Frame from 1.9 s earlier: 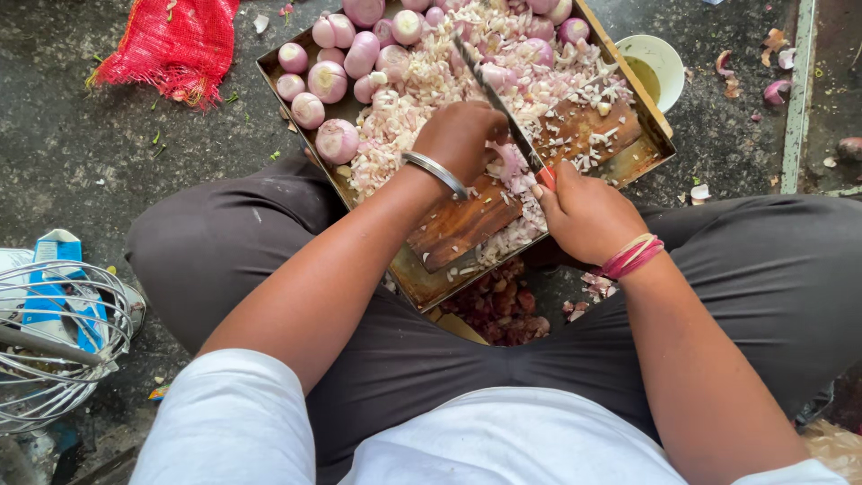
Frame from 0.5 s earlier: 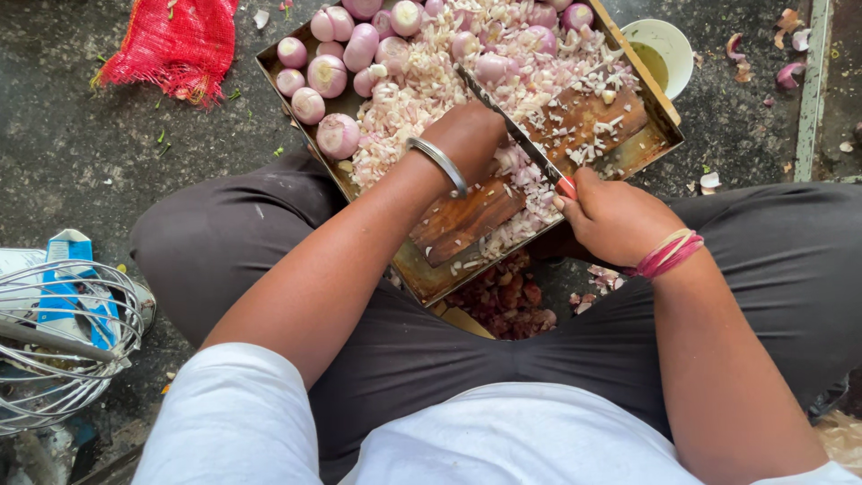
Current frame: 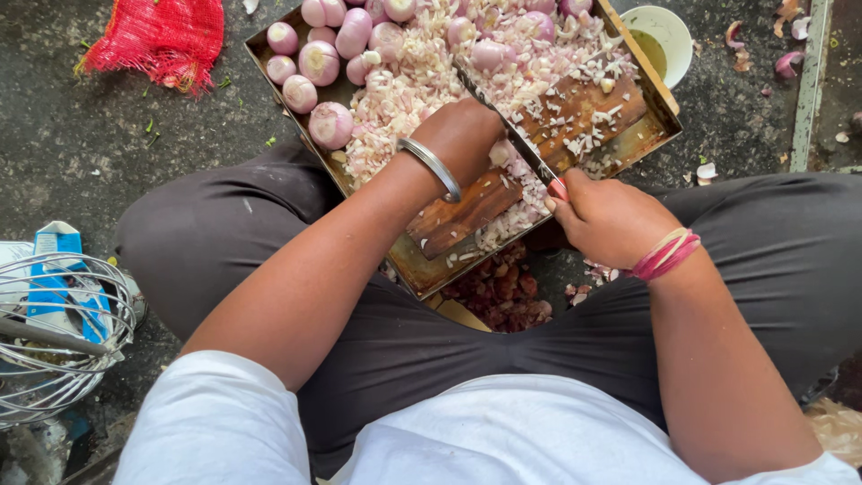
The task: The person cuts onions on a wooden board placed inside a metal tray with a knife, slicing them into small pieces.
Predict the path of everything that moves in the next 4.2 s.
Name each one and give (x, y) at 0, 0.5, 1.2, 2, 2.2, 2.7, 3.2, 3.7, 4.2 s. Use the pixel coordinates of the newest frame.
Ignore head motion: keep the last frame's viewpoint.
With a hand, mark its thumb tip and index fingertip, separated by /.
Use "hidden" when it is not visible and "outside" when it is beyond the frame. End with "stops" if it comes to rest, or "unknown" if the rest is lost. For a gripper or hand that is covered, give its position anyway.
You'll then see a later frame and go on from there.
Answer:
knife with red handle: (527, 150) (503, 154) (508, 161) (500, 163) (498, 168) (508, 161) (510, 161) (497, 162) (502, 160)
left hand: (488, 155)/(497, 144) (472, 146)/(478, 142) (476, 144)/(483, 141) (483, 143)/(482, 146) (484, 138)/(486, 142) (485, 142)/(487, 144) (486, 145)/(487, 143) (489, 135)/(483, 134) (492, 129)/(487, 122)
right hand: (550, 198)/(572, 200) (525, 207)/(547, 199) (530, 209)/(549, 207) (512, 205)/(530, 206) (514, 208)/(529, 202) (529, 208)/(547, 210) (538, 208)/(560, 213) (509, 201)/(527, 182) (512, 198)/(533, 201)

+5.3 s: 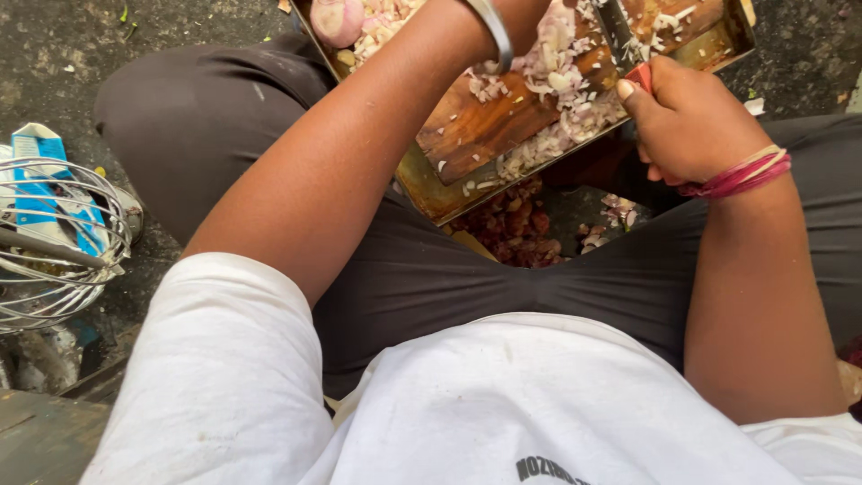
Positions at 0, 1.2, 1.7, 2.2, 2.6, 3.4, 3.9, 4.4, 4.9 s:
knife with red handle: (617, 30) (565, 66) (551, 65) (543, 72) (552, 75) (545, 76) (546, 67) (541, 70) (585, 42)
left hand: (519, 35)/(500, 28) (539, 48)/(535, 48) (529, 37)/(523, 42) (524, 38)/(514, 51) (528, 41)/(517, 45) (517, 56)/(518, 56) (522, 45)/(514, 51) (526, 43)/(513, 44) (529, 37)/(522, 32)
right hand: (618, 89)/(633, 114) (579, 114)/(596, 113) (559, 118)/(583, 115) (541, 123)/(568, 119) (555, 129)/(583, 126) (557, 126)/(585, 136) (556, 112)/(580, 117) (536, 112)/(559, 121) (594, 104)/(615, 102)

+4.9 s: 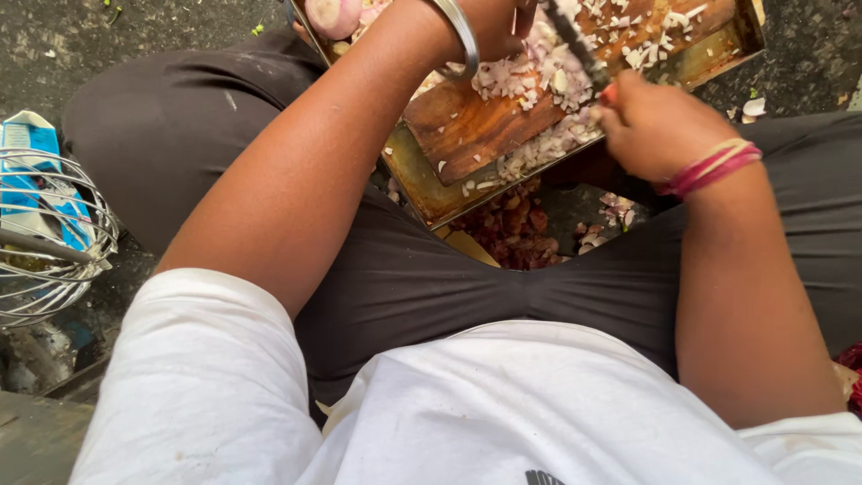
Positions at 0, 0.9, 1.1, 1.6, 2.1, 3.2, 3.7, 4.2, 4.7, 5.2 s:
knife with red handle: (579, 48) (545, 82) (548, 79) (545, 76) (531, 88) (523, 97) (519, 104) (504, 94) (479, 103) (540, 60)
left hand: (524, 43)/(517, 37) (518, 46)/(518, 49) (528, 43)/(522, 48) (517, 33)/(504, 42) (483, 71)/(491, 66) (484, 82)/(487, 83) (492, 78)/(479, 61) (484, 69)/(492, 58) outside outside
right hand: (588, 110)/(609, 108) (558, 134)/(570, 134) (555, 133)/(571, 131) (555, 134)/(574, 135) (548, 134)/(575, 132) (537, 147)/(566, 144) (528, 162)/(561, 168) (516, 146)/(541, 147) (515, 161)/(535, 145) (591, 114)/(606, 113)

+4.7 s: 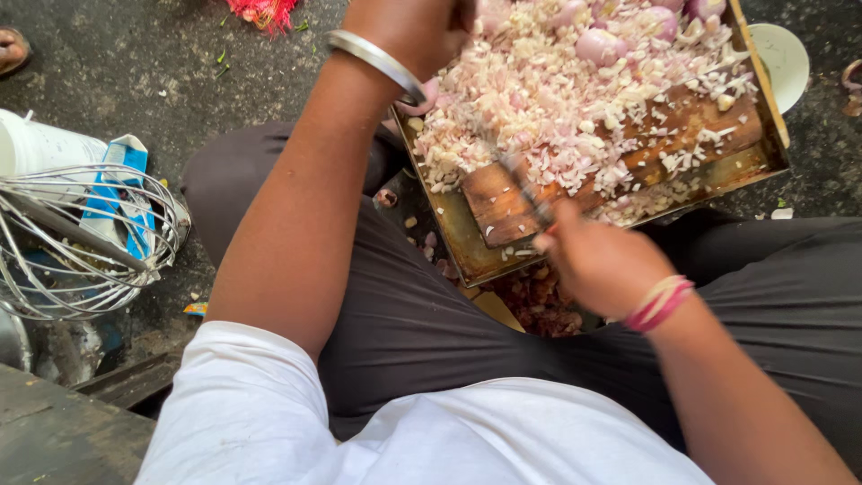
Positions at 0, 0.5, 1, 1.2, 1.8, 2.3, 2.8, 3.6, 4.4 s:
knife with red handle: (519, 182) (580, 146) (636, 66) (595, 104) (569, 106) (592, 106) (602, 88) (664, 71) (669, 80)
peeled pink onion: hidden hidden hidden hidden hidden hidden hidden (538, 31) (544, 173)
left hand: (463, 39)/(466, 30) (493, 57)/(484, 42) (498, 66)/(495, 34) (498, 75)/(498, 43) unknown
right hand: (548, 240)/(569, 225) (626, 201)/(642, 200) (635, 153)/(654, 84) (620, 182)/(619, 132) (628, 172)/(622, 133) (626, 156)/(626, 119) (643, 167)/(643, 119) (668, 159)/(676, 115) (678, 156)/(692, 106)

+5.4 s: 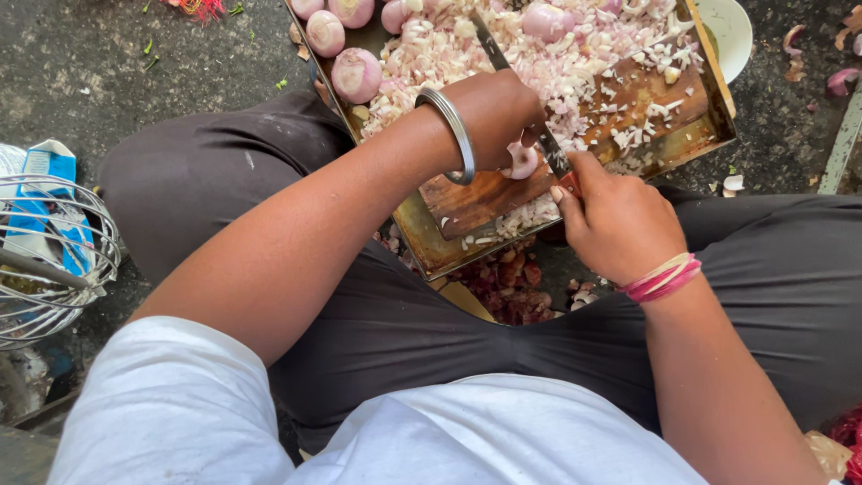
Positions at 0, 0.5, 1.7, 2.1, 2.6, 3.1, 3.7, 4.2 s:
knife with red handle: (544, 136) (539, 145) (520, 151) (517, 157) (530, 149) (522, 150) (503, 155) (517, 154)
peeled pink onion: (521, 159) (519, 159) (511, 170) (509, 170) (514, 166) (511, 170) (500, 173) (508, 169)
left hand: (503, 159)/(524, 139) (514, 159)/(516, 149) (506, 160)/(496, 144) (503, 155)/(500, 139) (509, 157)/(507, 132) (503, 163)/(507, 135) (495, 161)/(493, 142) (509, 155)/(502, 130)
right hand: (560, 193)/(570, 163) (550, 196)/(569, 181) (524, 188)/(549, 199) (518, 192)/(540, 210) (532, 182)/(557, 211) (525, 183)/(544, 201) (505, 195)/(524, 204) (518, 195)/(538, 207)

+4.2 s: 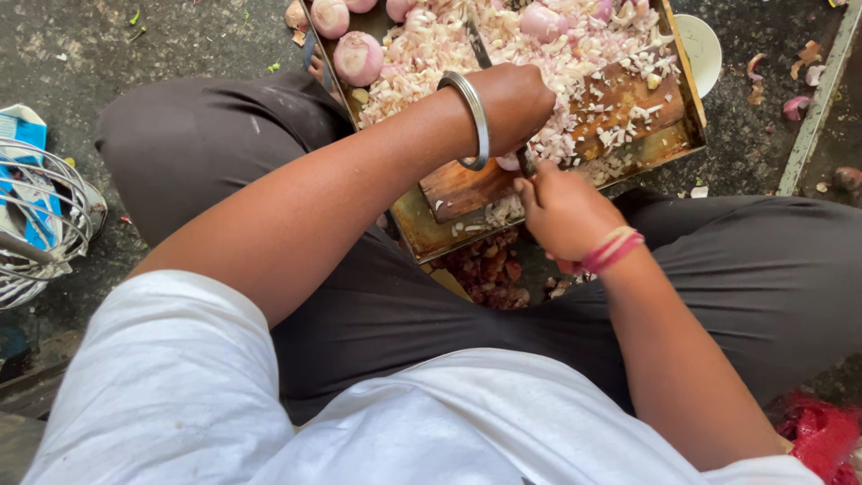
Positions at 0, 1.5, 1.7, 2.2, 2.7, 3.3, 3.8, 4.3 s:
knife with red handle: (519, 145) (514, 143) (516, 143) (507, 158) (575, 115) (542, 133) (528, 139) (527, 143)
left hand: (507, 151)/(503, 127) (522, 117)/(536, 92) (536, 110)/(549, 94) (504, 141)/(527, 139) (512, 127)/(527, 85) (485, 147)/(496, 125) (501, 152)/(492, 132) (492, 140)/(504, 137)
right hand: (518, 183)/(534, 196) (514, 181)/(531, 191) (515, 178)/(534, 182) (509, 194)/(523, 178) (571, 161)/(589, 179) (552, 177)/(575, 192) (540, 185)/(563, 202) (534, 182)/(558, 192)

